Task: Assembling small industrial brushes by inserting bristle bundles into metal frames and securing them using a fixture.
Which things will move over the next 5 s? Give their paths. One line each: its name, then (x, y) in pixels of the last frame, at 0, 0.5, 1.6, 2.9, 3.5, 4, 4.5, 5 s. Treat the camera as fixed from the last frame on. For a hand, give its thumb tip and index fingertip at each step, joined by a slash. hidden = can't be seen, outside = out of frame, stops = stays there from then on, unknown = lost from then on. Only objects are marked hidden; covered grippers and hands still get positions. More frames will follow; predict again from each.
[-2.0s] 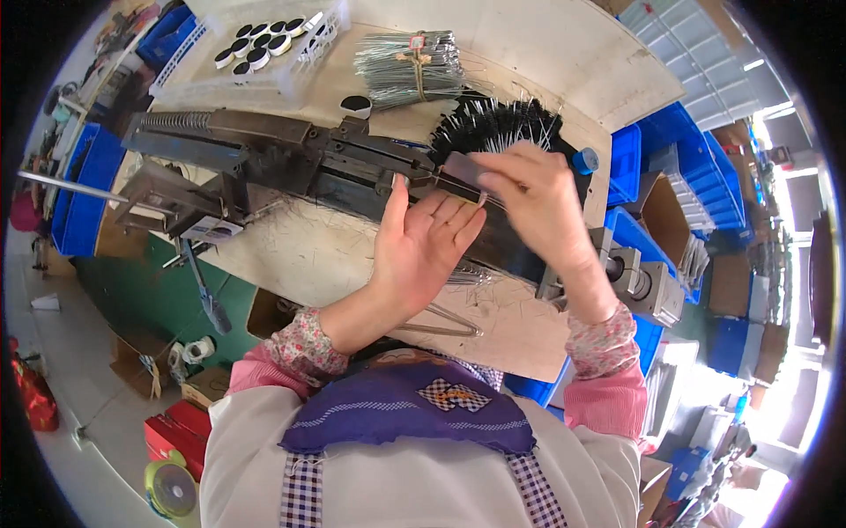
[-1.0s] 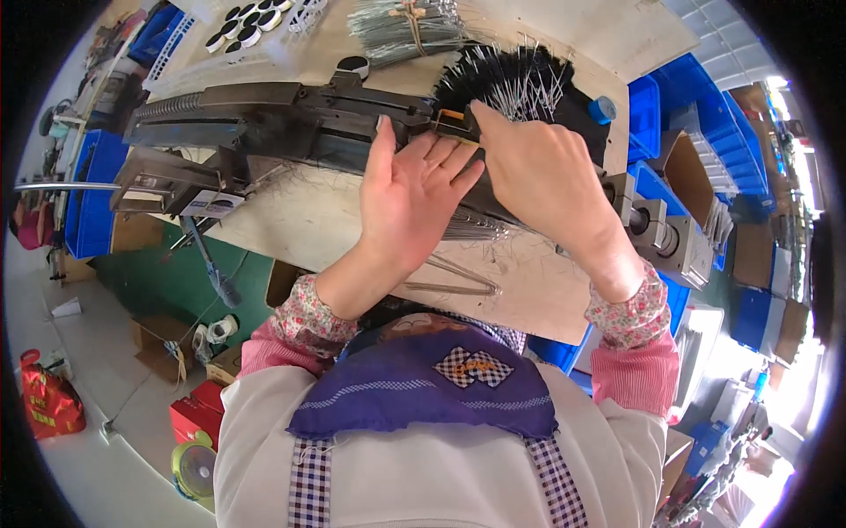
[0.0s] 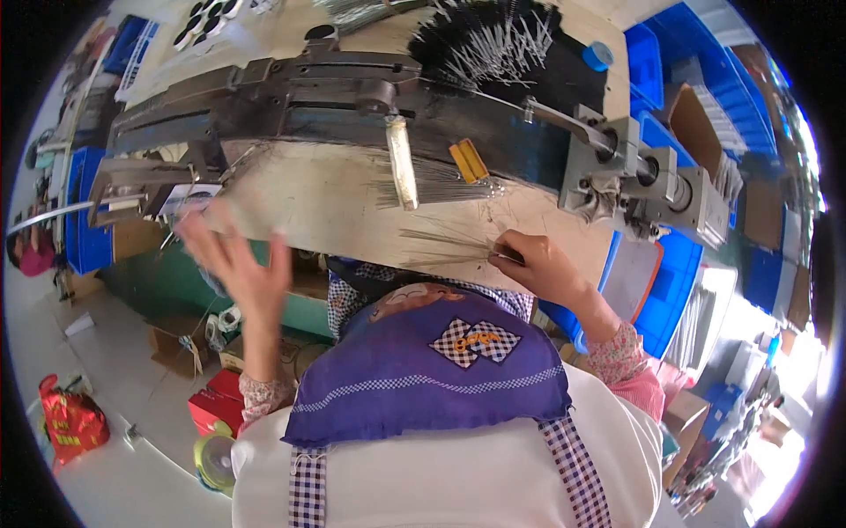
yellow bristle holder: (468, 161) (468, 161) hidden (465, 176) (600, 144) (450, 40) (434, 85) (438, 80)
flat metal plate: (508, 253) (620, 207) outside (481, 174) (475, 91) (466, 20) (469, 57) hidden
black twisted-wire brush: (456, 86) (456, 86) outside hidden hidden hidden hidden hidden
bent wire brush stem: (449, 242) (522, 211) hidden (459, 89) (459, 89) (434, 78) hidden hidden
left hand: (268, 230)/(216, 199) (340, 238)/(301, 182) (495, 162)/(491, 177) (264, 181)/(287, 197) (401, 128)/(415, 150) (475, 88)/(482, 108) (442, 87)/(457, 106) (375, 64)/(465, 71)
right hand: (495, 262)/(503, 253) (585, 193)/(585, 191) (568, 15)/(573, 19) (459, 199)/(482, 148) (599, 121)/(600, 127) (481, 30)/(467, 19) (457, 78)/(449, 74) (492, 49)/(470, 35)

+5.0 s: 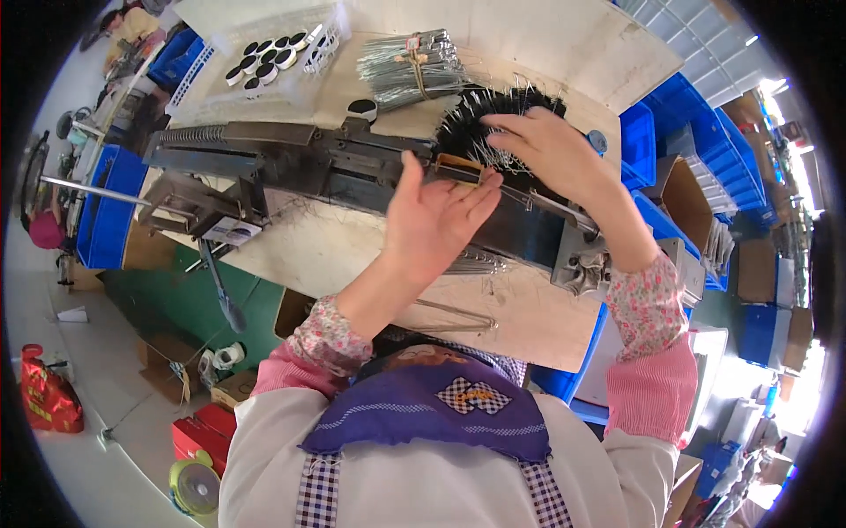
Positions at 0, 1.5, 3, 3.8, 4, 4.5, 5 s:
yellow bristle holder: (459, 169) (448, 165) (488, 208) stops
flat metal plate: hidden (459, 160) (591, 281) (494, 200) (505, 222) (512, 193) (451, 156)
silver clamp lever: (403, 231) (403, 231) (403, 231) (408, 197) (335, 202) stops
blue-handled lever: (230, 313) (230, 313) (226, 284) (239, 306) stops
metal snips: hidden hidden hidden (401, 166) (265, 200) hidden hidden
bent wire brush stem: hidden hidden (496, 175) (467, 178) (474, 184) hidden hidden
bent wire brush stem: hidden hidden (525, 296) (515, 245) (511, 231) (502, 196) (433, 158)
left hand: (412, 151)/(482, 164) (386, 164)/(453, 166) (256, 289)/(215, 270) (406, 220)/(428, 236) (284, 222)/(300, 221) (492, 205)/(488, 205) (395, 220)/(416, 242)
right hand: (504, 147)/(488, 132) (486, 191)/(473, 150) (563, 272)/(564, 268) (518, 202)/(502, 183) (527, 208)/(513, 190) (518, 188)/(520, 183) (437, 164)/(444, 153)

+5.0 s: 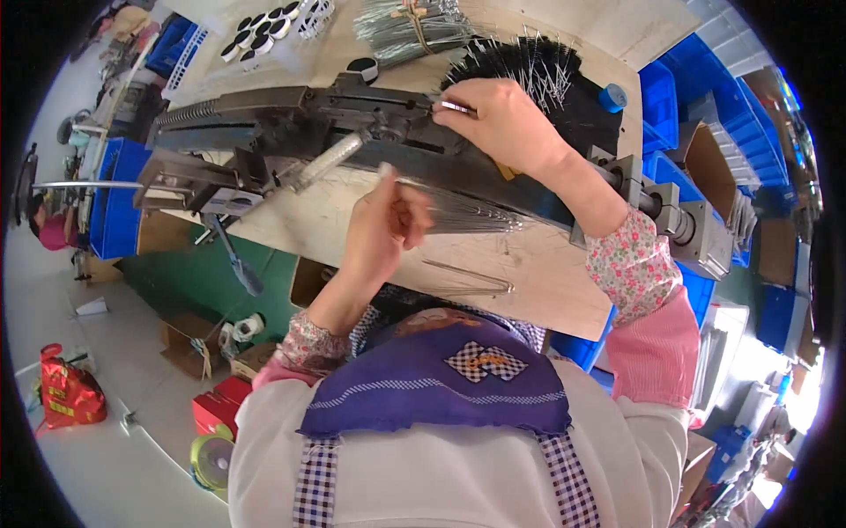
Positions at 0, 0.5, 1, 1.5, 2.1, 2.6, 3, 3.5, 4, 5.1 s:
yellow bristle holder: (505, 169) (505, 169) (524, 211) (587, 133) (488, 127) (460, 122) (465, 121) (465, 119) (455, 118) (510, 173)
flat metal plate: (457, 107) (453, 121) hidden hidden (509, 90) (467, 115) (470, 111) (468, 94) (468, 110) (523, 285)
silver clamp lever: (330, 158) (399, 185) (411, 185) stops
blue-handled lever: (246, 276) (246, 276) (246, 276) (246, 276) (246, 276) (246, 276) (246, 276) (246, 276) (246, 276) (209, 284)
bent wire brush stem: (438, 110) (468, 119) (491, 128) (486, 130) (471, 122) stops
left hand: (399, 176)/(423, 199) (392, 195)/(389, 205) (295, 179)/(309, 183) (480, 130)/(488, 153) (469, 121)/(502, 141) (401, 117)/(483, 123) (398, 112)/(478, 116) (392, 108)/(472, 110) (388, 112)/(459, 119) (219, 270)/(177, 264)
right hand: (442, 116)/(449, 104) (453, 133)/(460, 118) (529, 193)/(543, 186) (599, 132)/(592, 120) (495, 112)/(482, 113) (500, 136)/(481, 118) (504, 119)/(493, 110) (493, 101)/(483, 94) (501, 132)/(491, 104) (508, 288)/(513, 281)

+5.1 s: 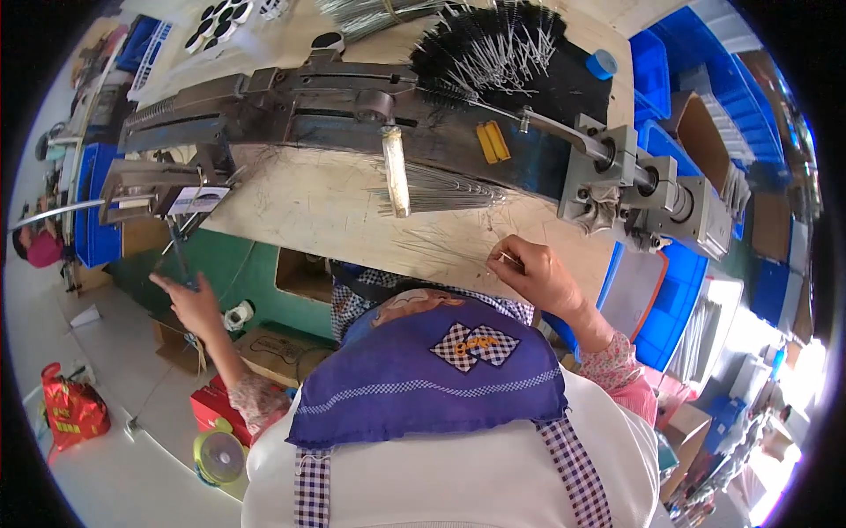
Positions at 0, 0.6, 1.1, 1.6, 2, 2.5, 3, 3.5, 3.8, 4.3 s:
yellow bristle holder: (492, 141) (492, 141) (492, 141) (492, 141) (492, 141) (492, 141) (490, 143) (534, 230) (588, 166) (460, 91)
flat metal plate: (512, 261) (591, 265) (494, 124) (570, 11) (481, 95) (441, 84) (510, 147) (569, 218) (545, 152) (489, 48)
silver clamp lever: (397, 172) (397, 172) (414, 152) (275, 145) (275, 145) (293, 137) (385, 161) stops
blue-handled lever: (189, 284) (214, 275) stops
metal snips: hidden hidden (402, 134) (509, 160) hidden hidden hidden hidden hidden hidden
bent wire brush stem: (469, 100) (469, 100) (463, 100) outside hidden hidden hidden hidden hidden hidden
bent wire brush stem: (452, 251) (529, 254) (505, 185) (478, 126) (458, 87) (414, 83) (467, 100) (467, 100) (468, 97) (472, 85)
left hand: (198, 267)/(155, 268) (495, 314)/(505, 228) (425, 178)/(449, 210) (482, 177)/(480, 190) (437, 103)/(442, 97) (310, 116)/(347, 126) (243, 170)/(276, 183) (405, 136)/(421, 158) (460, 95)/(472, 120) (441, 93)/(463, 116)
right hand: (496, 265)/(500, 257) (555, 231)/(559, 223) (516, 121)/(504, 95) (566, 31)/(574, 32) (491, 98)/(485, 85) (422, 93)/(430, 83) (492, 154)/(500, 129) (536, 216)/(554, 214) (591, 152)/(593, 141) (475, 80)/(458, 74)

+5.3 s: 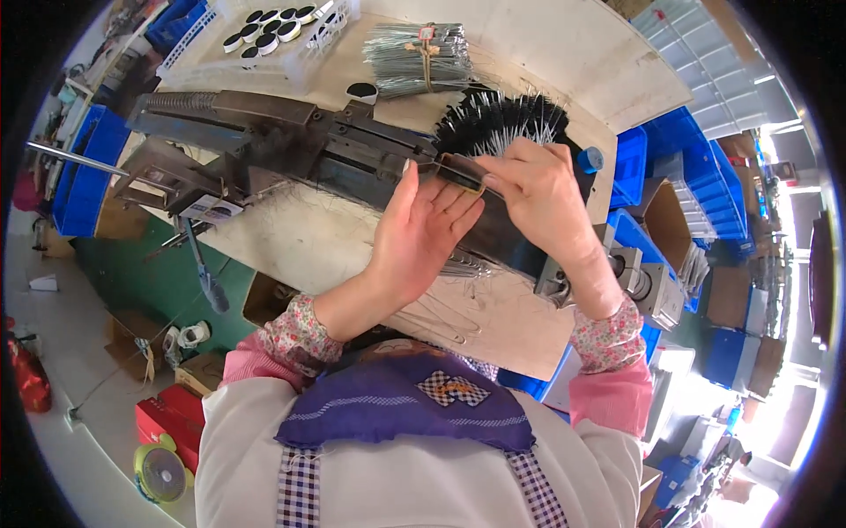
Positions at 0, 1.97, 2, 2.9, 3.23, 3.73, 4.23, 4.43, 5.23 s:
yellow bristle holder: (461, 173) (495, 223) (495, 223) (495, 223) (495, 223) (495, 223) (495, 223) (495, 223) (502, 276)
flat metal plate: (469, 165) (484, 344) (488, 342) (511, 221) (515, 224) (514, 204) (466, 165) (467, 166) (523, 273)
silver clamp lever: (410, 228) (410, 228) (410, 228) (436, 204) (329, 191) (329, 191) (329, 191) (419, 222) (411, 229)
blue-handled lever: (211, 290) (162, 295) (169, 295) (210, 295) stops
metal snips: hidden hidden hidden (461, 205) (262, 234) hidden hidden hidden hidden
bent wire brush stem: hidden (437, 322) (441, 327) hidden hidden hidden (434, 161) (435, 163) (485, 182)
left hand: (407, 160)/(473, 167) (175, 287)/(141, 278) (182, 284)/(147, 276) (460, 250)/(467, 276) (293, 242)/(310, 265) (481, 202)/(478, 200) (387, 230)/(414, 246) (439, 223)/(439, 227) (271, 207)/(288, 206)
right hand: (494, 180)/(484, 169) (476, 351)/(480, 338) (481, 350)/(485, 337) (525, 220)/(514, 196) (524, 208)/(523, 190) (518, 204)/(517, 189) (446, 170)/(452, 158) (447, 170)/(452, 161) (520, 262)/(527, 254)

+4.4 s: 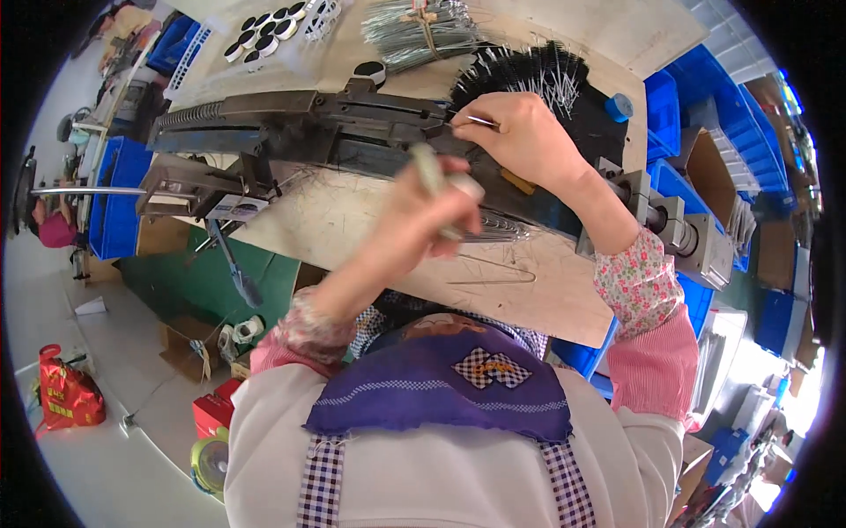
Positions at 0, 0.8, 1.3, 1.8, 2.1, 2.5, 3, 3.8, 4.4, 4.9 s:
yellow bristle holder: (518, 181) (536, 235) (594, 136) (502, 136) (480, 131) (475, 130) (475, 128) (469, 123) (510, 177) (510, 178)
flat metal plate: (481, 121) (558, 229) (545, 163) (525, 95) (555, 89) (492, 126) (486, 121) (515, 224) (525, 270) (575, 260)
blue-handled lever: (246, 288) (246, 288) (246, 288) (246, 288) (246, 288) (246, 288) (246, 288) (246, 288) (246, 288) (205, 291)
bent wire brush stem: (449, 124) (505, 136) (504, 142) stops
left hand: (457, 184)/(463, 189) (293, 193)/(310, 190) (495, 137)/(504, 161) (474, 128)/(514, 148) (431, 115)/(509, 128) (418, 130)/(490, 129) (418, 118)/(492, 121) (423, 115)/(481, 122) (488, 200)/(507, 189) (218, 282)/(180, 283)
right hand: (460, 129)/(465, 119) (554, 218)/(561, 208) (610, 137)/(598, 117) (510, 120)/(495, 114) (550, 118)/(542, 98) (521, 132)/(506, 119) (523, 133)/(507, 123) (516, 164)/(497, 113) (525, 283)/(539, 268) (546, 259)/(554, 254)

